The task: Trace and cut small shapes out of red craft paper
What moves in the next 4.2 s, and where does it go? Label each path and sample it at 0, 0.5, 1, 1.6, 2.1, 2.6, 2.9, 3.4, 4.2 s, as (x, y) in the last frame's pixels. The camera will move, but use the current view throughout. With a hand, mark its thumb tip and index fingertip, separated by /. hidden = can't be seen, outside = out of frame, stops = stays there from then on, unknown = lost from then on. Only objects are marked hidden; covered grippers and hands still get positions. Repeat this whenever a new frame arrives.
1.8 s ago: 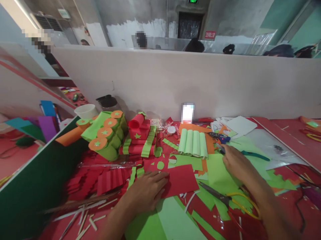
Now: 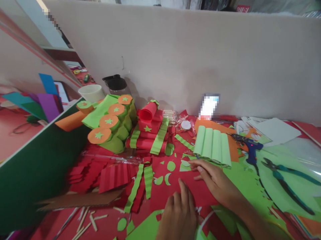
red paper sheet: (174, 186) (176, 183) (177, 181) (193, 202) (177, 188) stops
blue-gray pen: (202, 172) (200, 180) (200, 181) (199, 183) (195, 182) (194, 183) (194, 182) (204, 172) (199, 175)
left hand: (194, 208)/(187, 187) (192, 204)/(190, 190) (190, 196)/(193, 184) (175, 185)/(189, 175) (185, 208)/(190, 190) (190, 207)/(188, 188) (196, 210)/(187, 186) (193, 207)/(187, 187) (192, 203)/(187, 184)
right hand: (198, 168)/(188, 164) (191, 171)/(195, 171) (191, 174)/(192, 173) (190, 184)/(195, 177) (188, 178)/(190, 177) (188, 180)/(188, 177) (186, 179)/(186, 174) (190, 170)/(189, 171) (188, 175)/(189, 178)

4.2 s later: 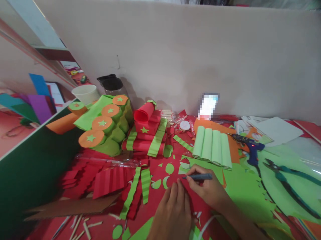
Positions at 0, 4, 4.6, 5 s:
blue-gray pen: (199, 177) (197, 183) stops
right hand: (187, 177)/(188, 181) (187, 188)/(189, 190) stops

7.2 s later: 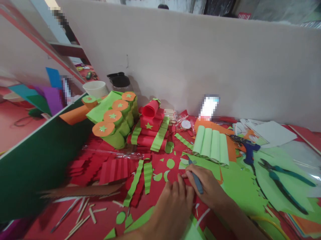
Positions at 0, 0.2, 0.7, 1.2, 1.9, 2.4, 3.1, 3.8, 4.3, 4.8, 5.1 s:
blue-gray pen: (197, 180) (197, 180) (199, 172) (190, 173) (190, 173) (190, 171) (191, 170) (195, 169) (197, 166) (198, 167) (205, 180)
left hand: (187, 199)/(186, 186) (189, 204)/(188, 193) (185, 207)/(185, 194) (183, 207)/(186, 190) (184, 206)/(185, 190) (183, 206)/(184, 191) (182, 206)/(184, 194) (184, 209)/(186, 193) (178, 209)/(183, 193) (162, 187)/(169, 176) (168, 181)/(173, 173)
right hand: (187, 174)/(187, 180) (187, 173)/(187, 180) (188, 171)/(184, 170) (183, 176)/(180, 178) (182, 175)/(179, 176) (183, 174)/(180, 175) (184, 171)/(184, 173) (186, 169)/(188, 172) (188, 165)/(186, 165) (191, 166)/(184, 163) (200, 179)/(192, 178)

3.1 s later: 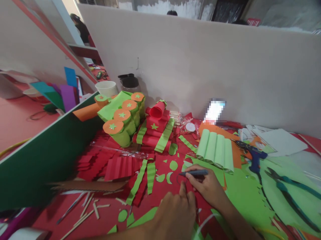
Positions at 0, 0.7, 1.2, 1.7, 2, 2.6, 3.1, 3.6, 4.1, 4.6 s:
red paper sheet: (174, 187) (174, 187) (174, 187) (174, 187) (181, 185) (181, 184) (196, 212) (188, 227) (181, 225) (181, 232)
blue-gray pen: (195, 173) (199, 172) (202, 170) (206, 172) (216, 190) (211, 181) (236, 219) (245, 234) (211, 182) (208, 182)
left hand: (184, 209)/(186, 197) (186, 213)/(188, 197) (180, 212)/(185, 196) (165, 188)/(172, 178) (171, 183)/(176, 175) (171, 166)/(173, 167) (179, 172)/(179, 170) (193, 223)/(186, 213) (189, 219)/(186, 204) (187, 196)/(186, 193)
right hand: (187, 173)/(187, 176) (189, 172)/(191, 175) (192, 168)/(189, 168) (195, 170)/(188, 165) (204, 183)/(196, 181) (204, 191)/(203, 192) (223, 215)/(222, 216) (223, 210)/(213, 202) (207, 178)/(202, 164) (202, 176)/(200, 170)

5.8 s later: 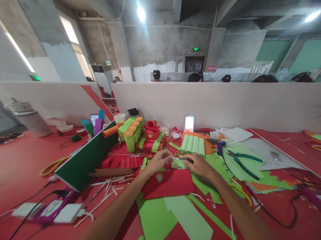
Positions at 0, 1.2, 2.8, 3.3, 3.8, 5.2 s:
red paper sheet: (169, 184) (170, 183) (167, 142) (162, 142) (156, 140) (161, 143)
blue-gray pen: (188, 159) (187, 164) (192, 166) stops
scissors with yellow and red handles: (232, 188) hidden (215, 173) (195, 170) (174, 167) hidden
left hand: (175, 157)/(173, 160) (168, 181)/(173, 172) (167, 148)/(160, 152) (163, 147)/(164, 151) (160, 144)/(161, 149) (165, 149)/(165, 151)
right hand: (183, 161)/(180, 160) (190, 164)/(186, 160) (225, 184)/(212, 170) unknown

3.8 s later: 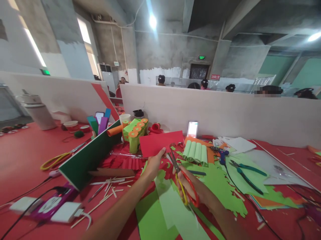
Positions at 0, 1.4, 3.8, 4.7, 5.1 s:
red paper sheet: (161, 143) (166, 147) (171, 149) stops
scissors with yellow and red handles: (179, 172) hidden (184, 169) stops
left hand: (165, 148)/(165, 152) (169, 153)/(168, 155) (171, 155)/(169, 161) (173, 158)/(171, 165) (174, 158)/(170, 164)

